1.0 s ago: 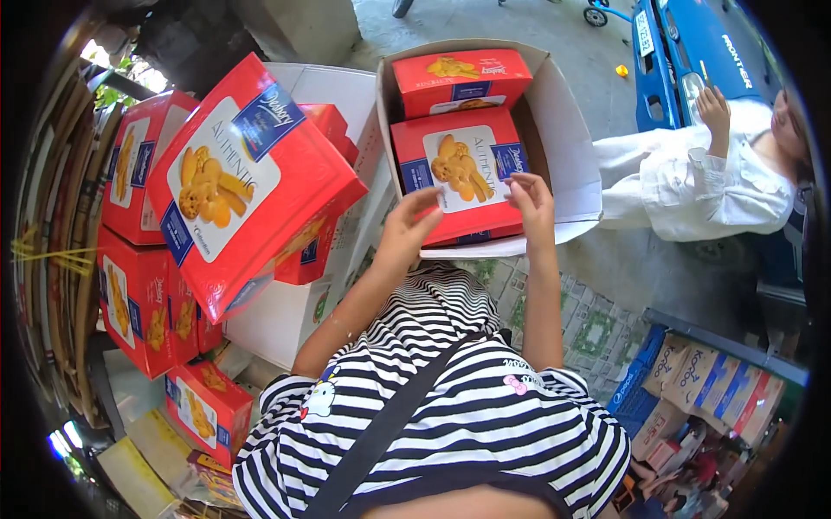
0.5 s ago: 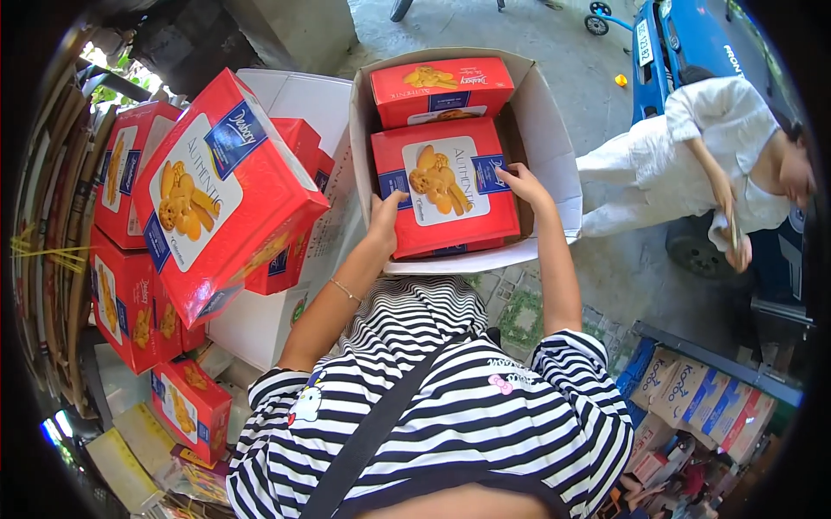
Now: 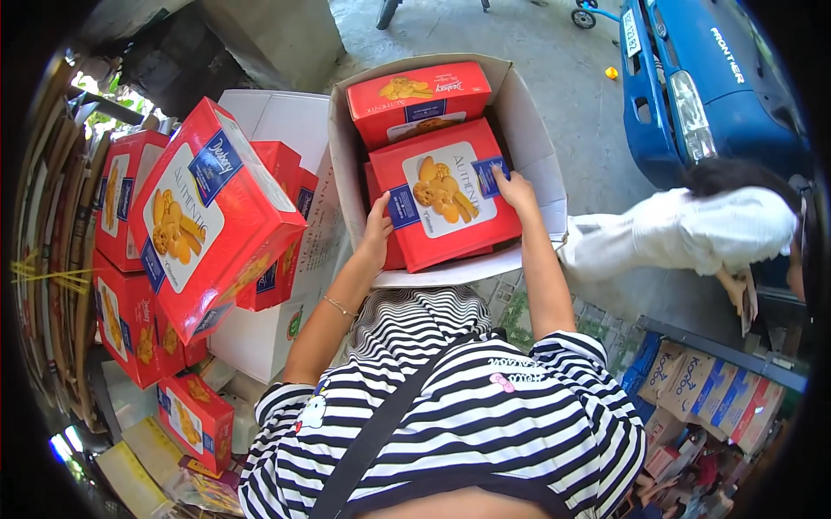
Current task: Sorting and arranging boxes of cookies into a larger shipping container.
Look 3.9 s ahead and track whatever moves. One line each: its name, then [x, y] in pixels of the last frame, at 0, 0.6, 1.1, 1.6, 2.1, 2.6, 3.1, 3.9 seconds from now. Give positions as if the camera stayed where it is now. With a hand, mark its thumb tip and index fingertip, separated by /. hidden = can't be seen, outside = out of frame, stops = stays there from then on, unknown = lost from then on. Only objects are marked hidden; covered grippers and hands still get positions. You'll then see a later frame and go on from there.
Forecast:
red Danbury cookie box: [445, 192] [480, 179] [168, 272] [139, 246] [144, 252] [139, 265] [144, 250] [159, 217]
red Danbury cookie box: [390, 253] [390, 253] [390, 253] [390, 253] [390, 253] [390, 253] [390, 253] [421, 207]
left hand: [386, 191]/[386, 196] [451, 254]/[416, 163] [264, 378]/[98, 293] [200, 311]/[156, 288] [186, 311]/[170, 290] [196, 316]/[206, 318] [335, 319]/[330, 317] [360, 156]/[347, 173]
right hand: [490, 168]/[506, 180] [562, 189]/[573, 182] [499, 150]/[530, 93] [213, 175]/[225, 130] [210, 209]/[218, 175] [222, 210]/[226, 180] [260, 209]/[258, 169] [454, 193]/[478, 173]

